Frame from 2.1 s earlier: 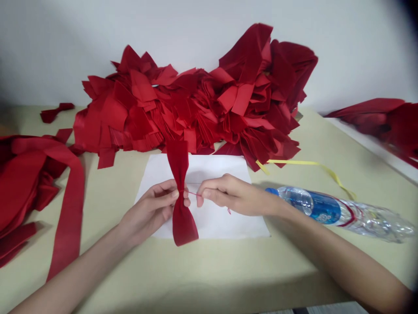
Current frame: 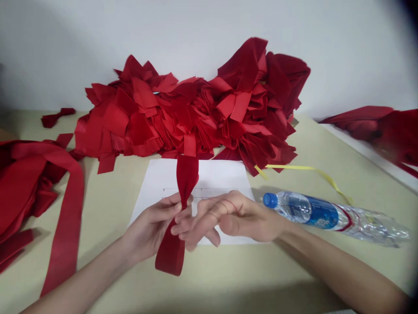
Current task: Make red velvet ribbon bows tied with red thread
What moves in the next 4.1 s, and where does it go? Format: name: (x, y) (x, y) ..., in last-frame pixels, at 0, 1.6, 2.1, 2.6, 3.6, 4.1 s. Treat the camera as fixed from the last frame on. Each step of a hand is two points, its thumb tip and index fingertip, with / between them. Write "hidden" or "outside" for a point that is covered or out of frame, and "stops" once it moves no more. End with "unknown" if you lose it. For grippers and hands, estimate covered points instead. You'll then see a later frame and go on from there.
red velvet ribbon bow: (181, 212) (186, 218) (188, 221) stops
thin red thread: (222, 208) hidden hidden (302, 175) (321, 189) (345, 205)
left hand: (188, 207)/(192, 207) (187, 214)/(196, 210) (190, 218)/(195, 219) (191, 217)/(195, 218) (191, 217)/(196, 216) (190, 213)/(197, 207)

